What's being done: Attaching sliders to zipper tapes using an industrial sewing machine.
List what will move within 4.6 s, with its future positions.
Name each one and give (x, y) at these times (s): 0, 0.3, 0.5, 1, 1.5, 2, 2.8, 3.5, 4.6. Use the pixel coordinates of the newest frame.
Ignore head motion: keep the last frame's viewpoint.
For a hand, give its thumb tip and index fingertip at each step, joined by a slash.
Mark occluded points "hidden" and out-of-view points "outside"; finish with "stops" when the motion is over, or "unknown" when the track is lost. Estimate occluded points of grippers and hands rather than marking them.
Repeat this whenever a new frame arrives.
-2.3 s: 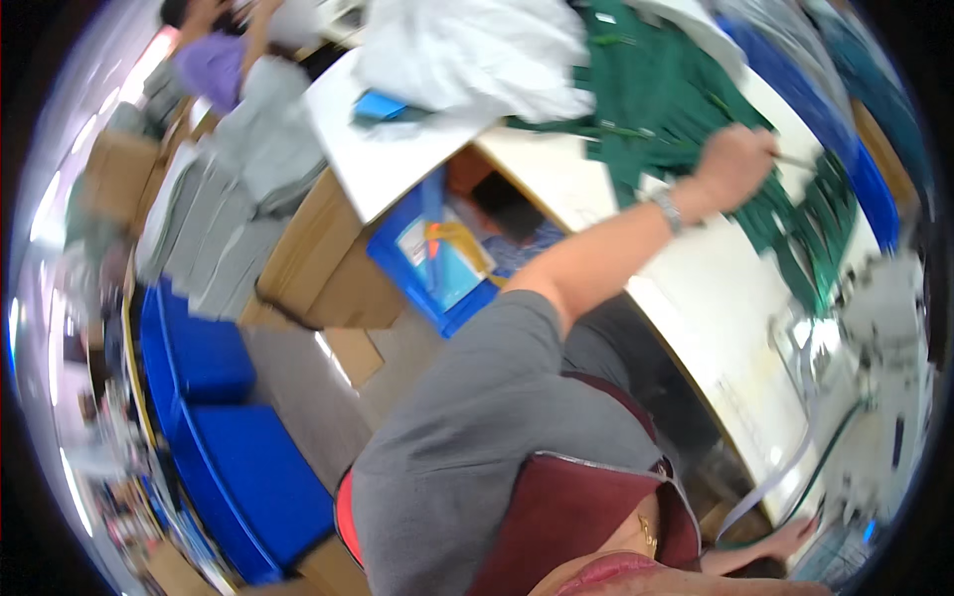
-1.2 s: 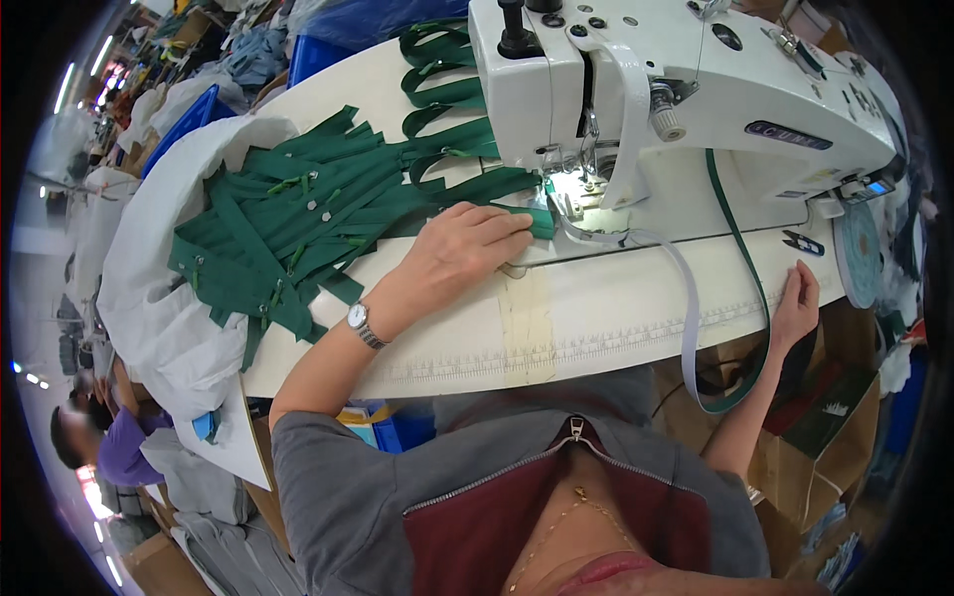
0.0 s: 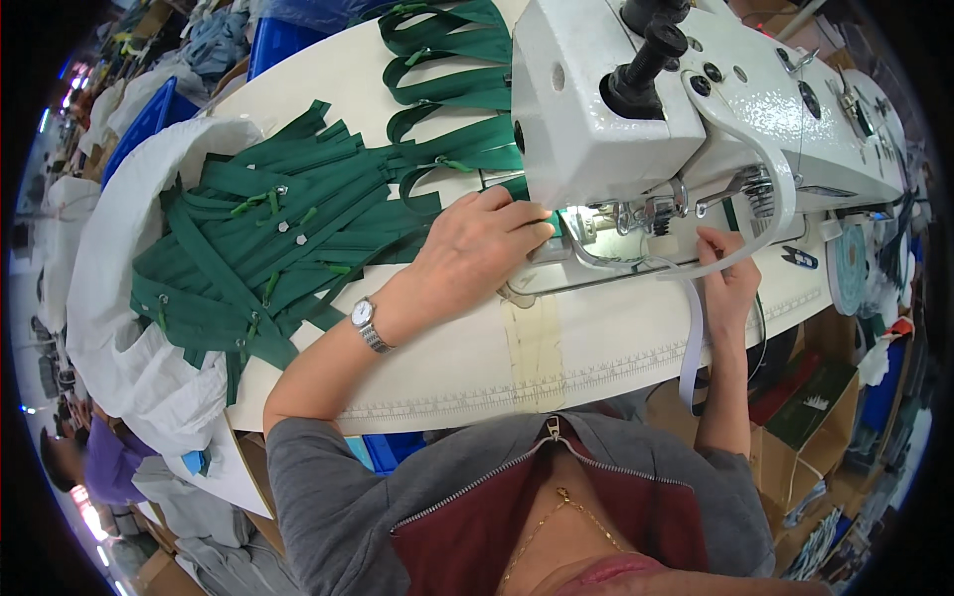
green zipper: (470, 221) (469, 220) (468, 223) (473, 227) (462, 200) (450, 210) (517, 270) (460, 187) (460, 182)
left hand: (526, 250)/(544, 230) (525, 248)/(543, 228) (528, 251)/(543, 230) (522, 252)/(546, 235) (512, 234)/(529, 219) (392, 242)/(408, 207) (503, 304)/(528, 282) (514, 249)/(539, 237) (517, 245)/(536, 232)
right hand: (706, 244)/(705, 234) (706, 246)/(707, 239) (706, 246)/(708, 242) (693, 276)/(691, 259) (704, 264)/(705, 250) (623, 329)/(620, 303) (580, 301)/(567, 255) (714, 258)/(715, 232) (714, 258)/(711, 239)

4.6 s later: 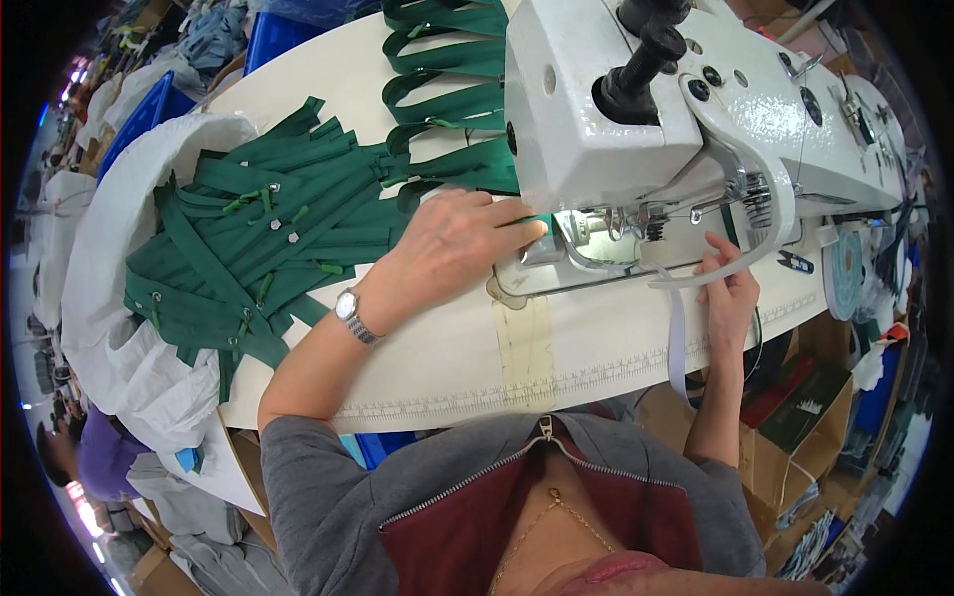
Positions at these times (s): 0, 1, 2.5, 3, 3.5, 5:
green zipper: (452, 179) (451, 162) (448, 117) stops
green zipper: hidden hidden (428, 247) (438, 248) (426, 238) (418, 208)
left hand: (508, 243)/(528, 230) (507, 228)/(527, 215) (532, 226)/(538, 218) (517, 237)/(533, 223) (505, 249)/(526, 235) (471, 226)/(505, 201)
right hand: (708, 258)/(706, 238) (709, 259)/(706, 243) (718, 257)/(718, 247) (714, 259)/(713, 248) (712, 264)/(711, 251) (724, 264)/(725, 249)

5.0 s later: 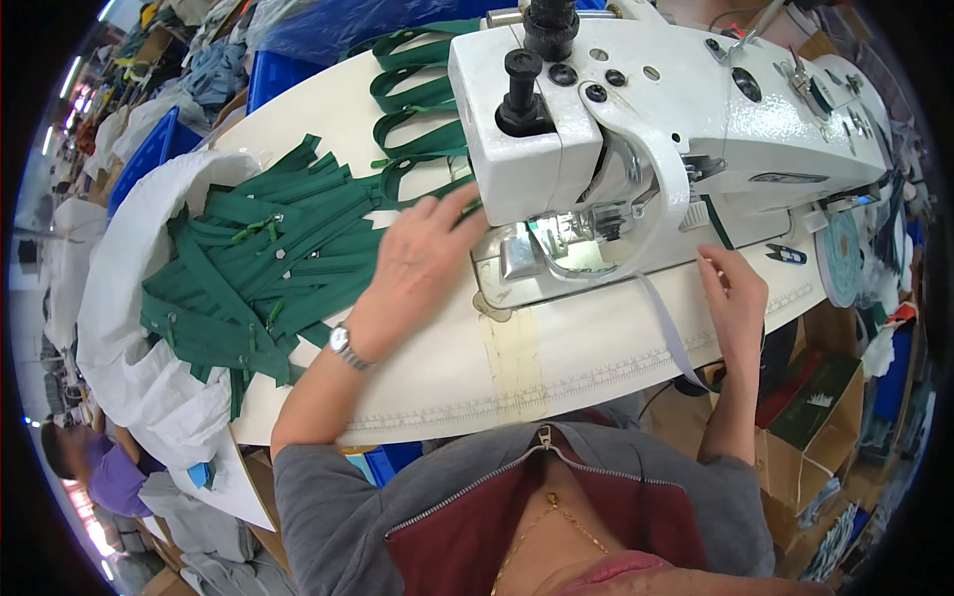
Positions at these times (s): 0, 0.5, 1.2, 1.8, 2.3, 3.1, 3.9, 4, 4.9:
green zipper: (400, 226) (448, 247) (445, 208) (440, 197) (442, 193) (438, 173) stops
green zipper: hidden hidden hidden hidden hidden (326, 268) (402, 275) (408, 268) (412, 243)
left hand: (458, 244)/(488, 219) (417, 214)/(404, 155) (492, 272)/(512, 261) (493, 253)/(521, 243) (503, 256)/(523, 243) (358, 276)/(357, 266) (489, 260)/(489, 254) (498, 253)/(494, 248) (508, 219)/(505, 207)
right hand: (707, 263)/(708, 248) (490, 351)/(489, 332) (675, 303)/(656, 284) (699, 253)/(684, 243) (697, 250)/(682, 244) (731, 255)/(724, 241) (697, 264)/(689, 251) (695, 265)/(686, 252) (705, 247)/(696, 236)

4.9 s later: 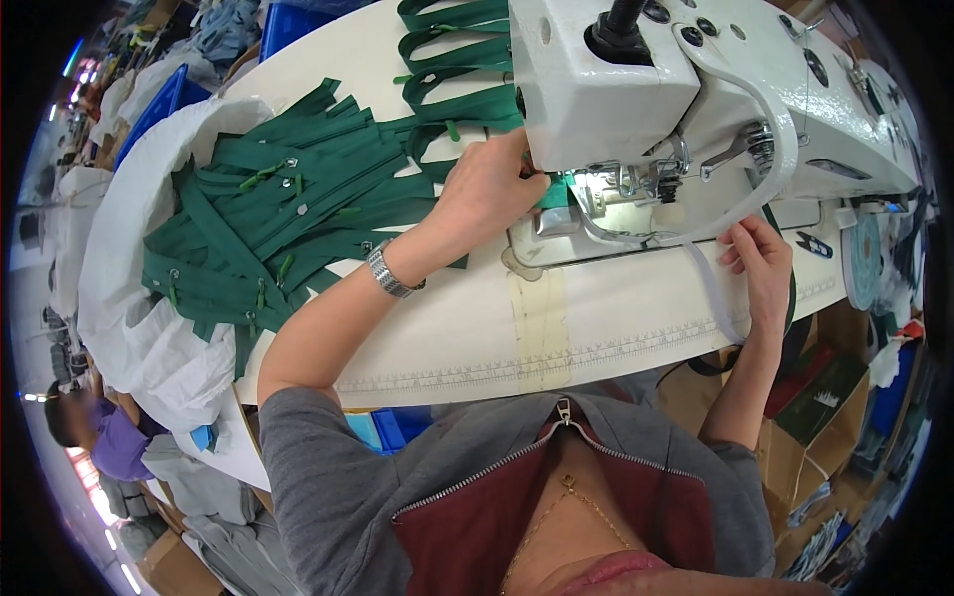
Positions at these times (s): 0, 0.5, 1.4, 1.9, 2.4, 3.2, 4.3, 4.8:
green zipper: (432, 198) (431, 197) (518, 264) (508, 262) (486, 219) (466, 155) (461, 141) (462, 144)
left hand: (538, 177)/(534, 165) (536, 178)/(533, 166) (514, 213)/(527, 167) (505, 276)/(528, 257) (530, 276)/(566, 250) (522, 229)/(550, 211) (530, 217)/(545, 203) (526, 220)/(551, 205)
right hand: (736, 227)/(727, 214) (737, 223)/(727, 210) (510, 296)/(506, 268) (583, 276)/(562, 242) (648, 300)/(645, 250) (634, 312)/(619, 298) (639, 308)/(623, 294) (631, 309)/(616, 296)

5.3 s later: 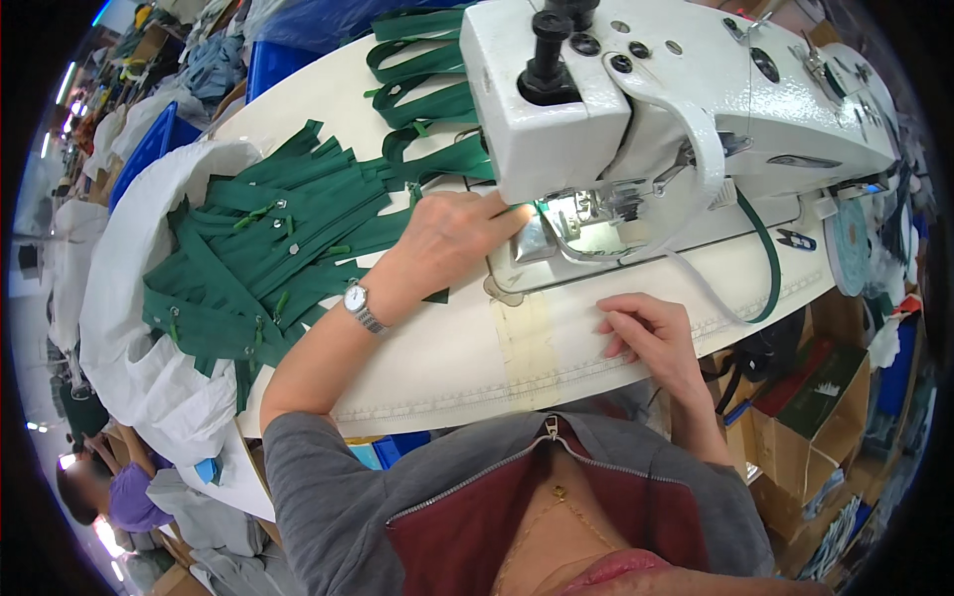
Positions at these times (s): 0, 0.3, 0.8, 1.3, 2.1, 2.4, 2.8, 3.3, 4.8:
green zipper: (435, 161) (427, 155) (423, 115) stops
green zipper: (335, 280) (335, 280) (348, 298) (415, 247) (408, 244) (400, 243) (427, 216) (461, 263) (440, 195)
left hand: (499, 230)/(516, 216) (454, 226)/(463, 214) (406, 292)/(416, 280) (510, 252)/(528, 237) (513, 244)/(530, 226) (506, 235)/(520, 219) (369, 259)/(384, 208) (424, 279)/(415, 245) (515, 242)/(527, 231)

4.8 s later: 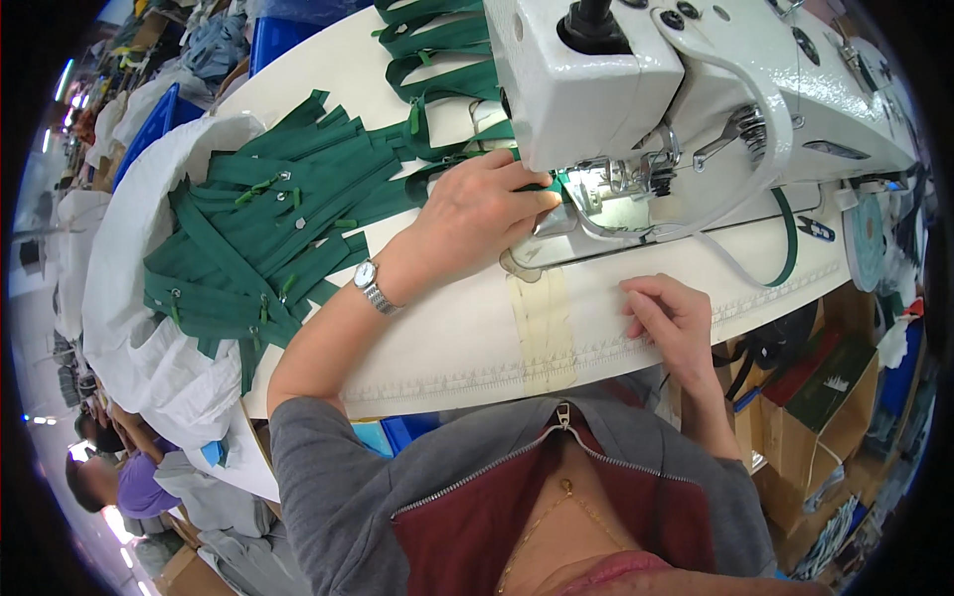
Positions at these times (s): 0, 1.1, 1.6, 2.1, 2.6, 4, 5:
green zipper: (455, 164) (452, 136) stops
green zipper: hidden (322, 204) (335, 220) (426, 205) (422, 217) (422, 221) (464, 267)
left hand: (533, 215)/(546, 204) (349, 192)/(349, 177) (382, 226)/(384, 212) (526, 190)/(537, 187) (523, 191)/(540, 184) (540, 195)/(533, 193) (459, 227)/(471, 182)
right hand: (635, 299)/(623, 288) (640, 289)/(629, 278) (640, 292)/(631, 282) (632, 294)/(623, 284) (633, 296)/(623, 285) (630, 297)/(623, 285) (511, 346)/(498, 276)

